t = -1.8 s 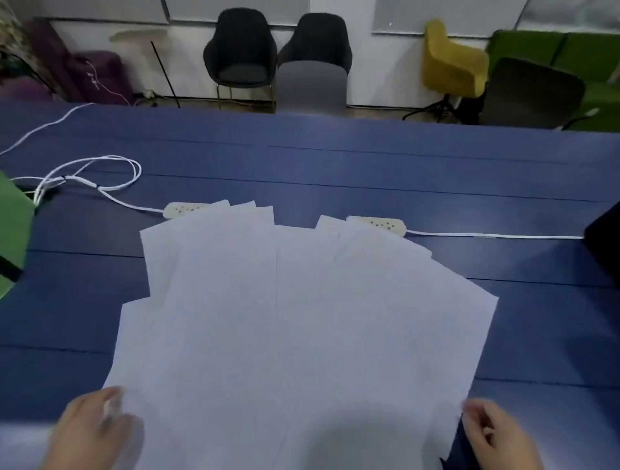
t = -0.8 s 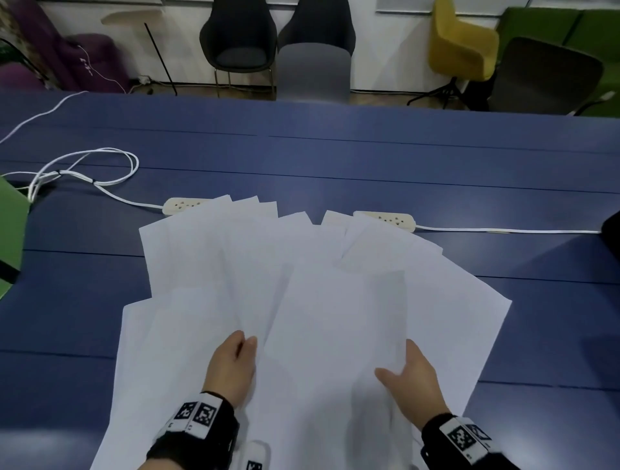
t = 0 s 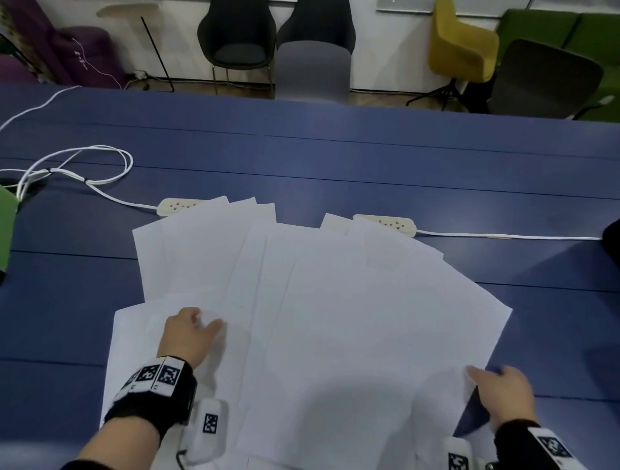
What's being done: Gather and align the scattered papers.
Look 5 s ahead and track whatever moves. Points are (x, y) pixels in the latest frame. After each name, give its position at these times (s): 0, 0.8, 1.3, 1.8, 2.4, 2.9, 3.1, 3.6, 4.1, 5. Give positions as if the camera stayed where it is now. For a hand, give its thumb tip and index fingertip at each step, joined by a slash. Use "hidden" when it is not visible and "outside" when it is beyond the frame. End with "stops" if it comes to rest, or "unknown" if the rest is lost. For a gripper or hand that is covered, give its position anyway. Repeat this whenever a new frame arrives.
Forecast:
stack of white paper sheets: (302, 341) (288, 335) (281, 336) (273, 337) (274, 339) (299, 336) (309, 333) (313, 332) (319, 330) (313, 349)
left hand: (220, 321)/(199, 312) (257, 331)/(231, 308) (226, 335)/(194, 318) (261, 332)/(242, 321) (157, 333)/(130, 344) (212, 310)/(205, 303) (231, 307)/(231, 300) (254, 314)/(241, 304) (267, 273)/(264, 270) (229, 387)/(225, 372)
right hand: (471, 371)/(482, 379) (411, 355)/(418, 356) (414, 349)/(427, 339) (380, 326)/(381, 318) (389, 345)/(400, 341) (376, 331)/(383, 327) (369, 325)/(375, 320) (373, 323)/(373, 320) (372, 275)/(369, 279) (395, 386)/(397, 385)

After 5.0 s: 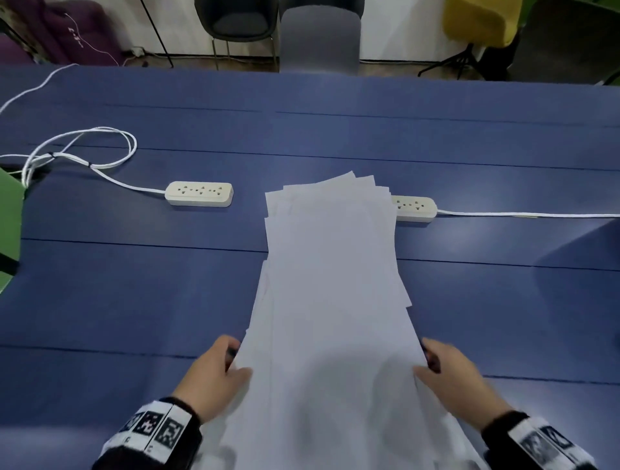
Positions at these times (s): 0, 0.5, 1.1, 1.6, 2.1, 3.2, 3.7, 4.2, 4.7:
stack of white paper sheets: (331, 334) (329, 348) (341, 355) (337, 358) (339, 357) (340, 323) (338, 315) (337, 312) (339, 305)
left hand: (248, 372)/(243, 358) (250, 365)/(245, 365) (264, 380)/(248, 380) (263, 379)/(260, 398) (264, 378)/(266, 392) (279, 285)/(279, 275) (268, 274)/(269, 278) (271, 270)/(267, 271) (273, 273)/(271, 278)
right hand: (418, 371)/(419, 370) (420, 384)/(411, 351) (440, 391)/(413, 357) (397, 366)/(396, 353) (407, 361)/(415, 368) (392, 273)/(389, 277) (412, 276)/(402, 271) (401, 263)/(400, 268) (413, 239)/(420, 241)

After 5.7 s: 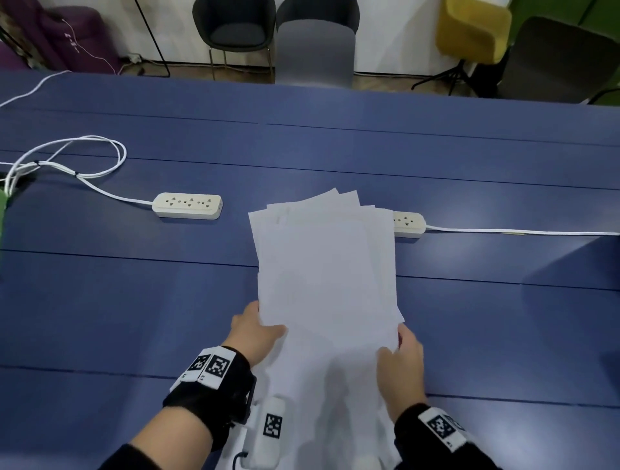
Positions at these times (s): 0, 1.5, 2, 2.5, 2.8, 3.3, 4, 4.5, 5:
stack of white paper sheets: (325, 331) (328, 337) (324, 339) (322, 338) (323, 339) (319, 337) (320, 331) (320, 346) (320, 375)
left hand: (284, 325)/(269, 307) (281, 316)/(269, 281) (259, 292)/(257, 285) (256, 298)/(252, 299) (254, 298)/(250, 300) (254, 292)/(251, 291) (271, 273)/(265, 260) (240, 364)/(240, 357) (248, 381)/(237, 392)
right hand: (388, 350)/(386, 329) (395, 305)/(389, 299) (390, 307)/(386, 310) (394, 318)/(396, 326) (395, 336)/(399, 343) (386, 330)/(392, 336) (387, 289)/(373, 283) (399, 378)/(404, 378) (398, 391)/(406, 409)

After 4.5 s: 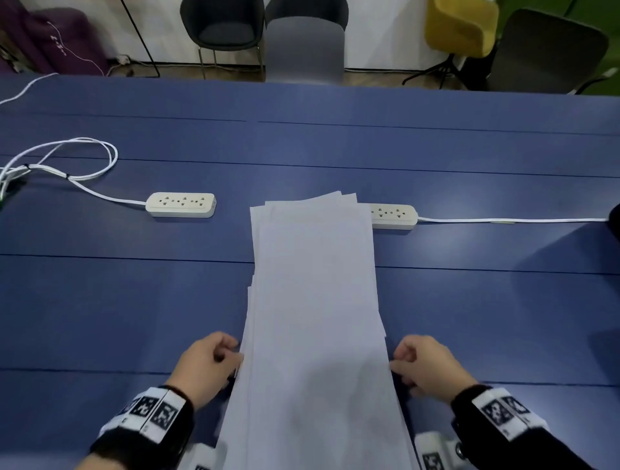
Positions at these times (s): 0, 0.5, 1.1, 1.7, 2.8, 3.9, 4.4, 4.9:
stack of white paper sheets: (316, 337) (316, 365) (317, 379) (312, 363) (315, 333) (319, 321) (320, 315) (320, 314)
left hand: (238, 357)/(238, 351) (246, 373)/(236, 385) (241, 383)/(243, 387) (258, 371)/(248, 382) (269, 308)/(257, 301) (276, 308)/(266, 293) (257, 278)/(261, 262) (259, 258)/(265, 260)
right hand: (393, 365)/(398, 365) (393, 377)/(401, 394) (392, 393)/(402, 405) (385, 402)/(383, 396) (357, 306)/(369, 297) (355, 303)/(373, 284) (377, 274)/(376, 253) (369, 280)/(364, 255)

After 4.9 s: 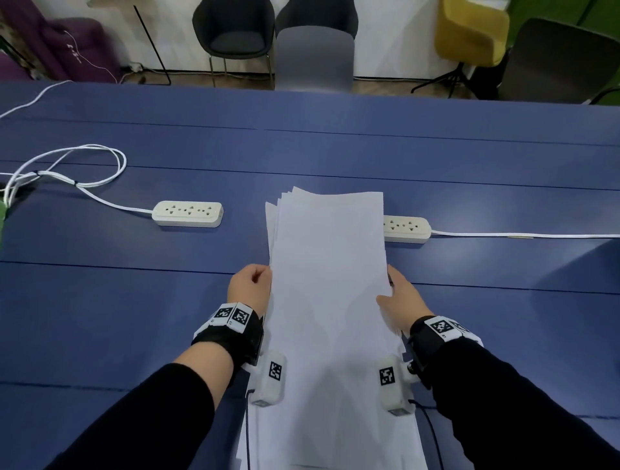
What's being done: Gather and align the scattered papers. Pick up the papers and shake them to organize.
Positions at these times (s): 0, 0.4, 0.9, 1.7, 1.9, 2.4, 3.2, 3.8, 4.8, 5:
stack of white paper sheets: (329, 331) (334, 334) (337, 332) (336, 334) (332, 338) (341, 368) (423, 101) (442, 97) (419, 133) (425, 137)
left hand: (266, 272)/(273, 274) (265, 269)/(265, 267) (273, 256)/(270, 268) (288, 267)/(270, 245) (288, 295)/(276, 288) (305, 343)/(298, 330) (326, 175)/(351, 140) (334, 265)/(345, 249) (333, 278)/(325, 248) (337, 285)/(328, 250)
right hand: (381, 297)/(375, 270) (385, 305)/(370, 267) (372, 298)/(379, 267) (373, 302)/(377, 280) (368, 309)/(380, 295) (364, 344)/(367, 331) (468, 168)/(474, 141) (436, 268)/(439, 256) (436, 289)/(431, 255) (439, 290)/(434, 258)

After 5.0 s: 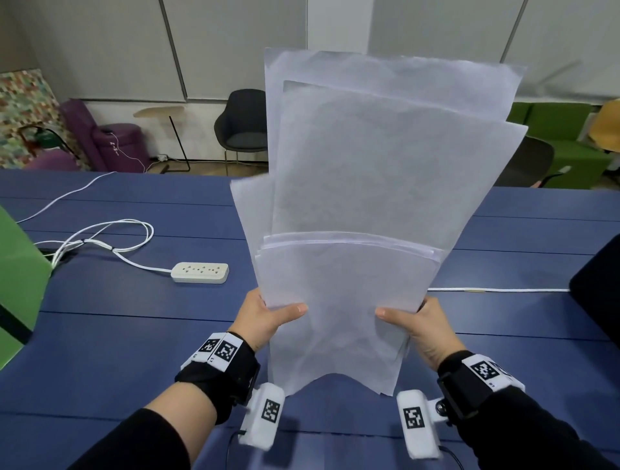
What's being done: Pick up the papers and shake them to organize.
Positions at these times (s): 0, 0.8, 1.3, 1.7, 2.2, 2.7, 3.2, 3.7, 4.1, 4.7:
stack of white paper sheets: (360, 215) (358, 214) (357, 211) (361, 213) (360, 219) (363, 222) (364, 222) (352, 236) (348, 234) (354, 243)
left hand: (307, 310)/(304, 289) (303, 308)/(305, 288) (300, 298)/(299, 276) (307, 298)/(305, 273) (313, 299)/(310, 275) (309, 294)/(305, 271) (294, 226)/(290, 229) (313, 297)/(305, 269) (317, 295)/(313, 265) (315, 307)/(309, 276)
right hand: (380, 315)/(378, 294) (382, 315)/(378, 291) (384, 301)/(388, 272) (395, 294)/(396, 260) (383, 296)/(388, 269) (384, 303)/(384, 276) (380, 296)/(384, 274) (387, 301)/(395, 267) (394, 305)/(398, 262) (398, 318)/(397, 271)

